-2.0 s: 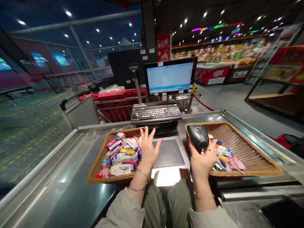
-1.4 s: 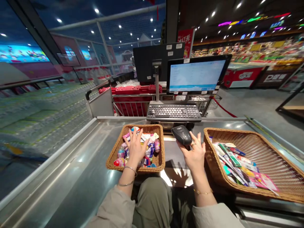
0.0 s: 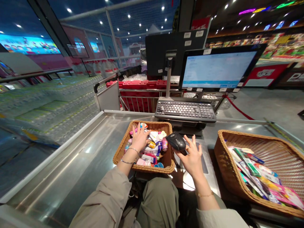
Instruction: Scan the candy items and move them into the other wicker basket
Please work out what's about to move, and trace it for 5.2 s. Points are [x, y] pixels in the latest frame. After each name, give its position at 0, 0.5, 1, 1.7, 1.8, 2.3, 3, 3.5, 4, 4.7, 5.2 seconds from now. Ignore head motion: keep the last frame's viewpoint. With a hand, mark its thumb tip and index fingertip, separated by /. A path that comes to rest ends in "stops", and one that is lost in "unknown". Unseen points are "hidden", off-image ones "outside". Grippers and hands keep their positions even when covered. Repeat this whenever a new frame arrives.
long white and blue candy stick pack: [153, 136] [153, 136] [153, 136] [153, 136] [153, 136] [153, 135] [153, 134] [156, 130] [163, 129] [167, 128] [166, 128]
left hand: [149, 140]/[151, 131] [150, 139]/[154, 134] [149, 140]/[153, 141] [155, 146]/[150, 136] [153, 146]/[150, 138] [152, 141]/[150, 137] [150, 141]/[149, 139] [151, 136]/[150, 135] [157, 135]/[155, 134] [159, 134]/[158, 132] [159, 134]/[158, 133]
right hand: [175, 148]/[177, 148] [175, 148]/[177, 148] [174, 149]/[177, 149] [174, 149]/[177, 148] [175, 149]/[178, 148] [175, 150]/[178, 148] [176, 150]/[178, 149] [176, 150]/[179, 149] [178, 150]/[179, 148] stops

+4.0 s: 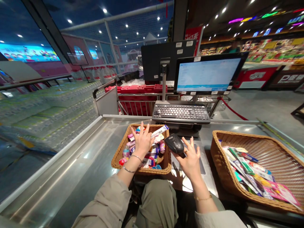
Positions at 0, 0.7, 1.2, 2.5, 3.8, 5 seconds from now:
black handheld barcode scanner: [175, 144] [177, 144] [176, 144] [176, 144] [217, 144] [286, 170]
long white and blue candy stick pack: [160, 131] [163, 130] [162, 130] [162, 130] [192, 128] [233, 153]
left hand: [154, 137]/[152, 136] [156, 136]/[155, 135] [156, 136]/[155, 135] [157, 136]/[156, 135] [193, 135]/[189, 135] [234, 138]/[227, 129]
right hand: [174, 151]/[175, 149] [177, 151]/[177, 147] [176, 151]/[176, 147] [175, 151]/[176, 147] [211, 149]/[215, 148] [266, 164]/[286, 173]

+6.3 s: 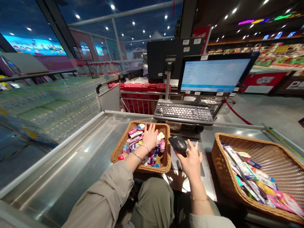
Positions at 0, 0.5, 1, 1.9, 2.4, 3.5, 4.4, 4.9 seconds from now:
white and pale yellow rounded candy pack: [160, 136] [160, 136] [160, 136] [162, 131] [163, 131] [165, 131] stops
right hand: [175, 150]/[178, 150] [177, 151]/[179, 151] [178, 151]/[180, 150] [180, 151]/[182, 149] stops

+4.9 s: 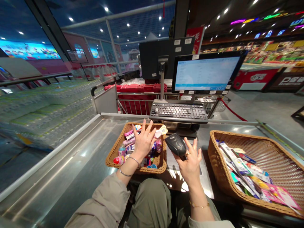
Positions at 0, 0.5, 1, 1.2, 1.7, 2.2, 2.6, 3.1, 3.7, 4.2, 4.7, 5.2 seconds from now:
black handheld barcode scanner: [176, 144] [178, 144] [187, 144] [193, 143] [211, 145] [227, 147] [254, 156] [283, 170] [222, 147] [183, 144] [175, 145] [175, 146]
white and pale yellow rounded candy pack: [161, 132] [162, 131] [171, 130] [174, 131] [186, 130] [196, 131] [208, 133] [232, 143] [235, 173] stops
right hand: [176, 152]/[177, 151] [177, 152]/[179, 151] [184, 151]/[188, 150] [190, 151]/[192, 149] [205, 151]/[214, 144] [216, 152]/[237, 146] [237, 155]/[269, 159] [260, 162]/[289, 175] [210, 151]/[226, 148] [180, 152]/[183, 151] [172, 153]/[176, 153] [172, 153]/[176, 154]

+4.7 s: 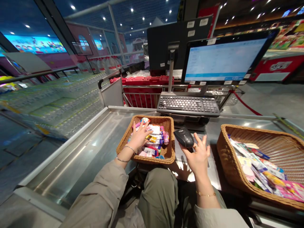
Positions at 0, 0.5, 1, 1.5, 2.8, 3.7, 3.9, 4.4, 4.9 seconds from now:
yellow candy pack: [151, 139] [151, 139] [151, 139] [150, 137] [170, 124] [172, 123] stops
left hand: [147, 141]/[153, 132] [147, 141]/[151, 135] [148, 142]/[149, 136] [148, 140]/[149, 135] [167, 128]/[166, 123] [171, 128]/[169, 122] stops

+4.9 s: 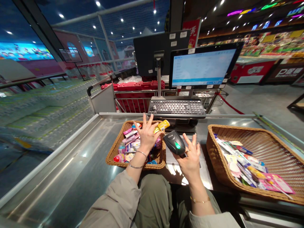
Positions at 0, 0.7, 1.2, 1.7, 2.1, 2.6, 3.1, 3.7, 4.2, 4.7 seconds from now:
black handheld barcode scanner: [175, 142] [179, 141] [195, 138] [215, 140] [247, 147] [263, 155] [227, 143] [180, 140] [167, 142] [161, 141]
yellow candy pack: [162, 126] [163, 127] [171, 127] [184, 127] [206, 130] [236, 144] [236, 144] [236, 144] hidden hidden
left hand: [161, 130]/[159, 124] [162, 130]/[160, 125] [168, 130]/[167, 124] [181, 131]/[180, 123] [201, 135]/[201, 126] [226, 138]/[223, 116] [188, 142]/[183, 126] [143, 143]/[140, 131] [132, 140]/[130, 130] [131, 138]/[132, 130]
right hand: [173, 150]/[175, 146] [177, 149]/[180, 147] [192, 146]/[194, 143] [207, 144]/[214, 142] [229, 147]/[244, 150] [244, 150]/[265, 159] [214, 145]/[224, 145] [177, 147]/[181, 144] [165, 148]/[168, 146] [159, 147]/[162, 146]

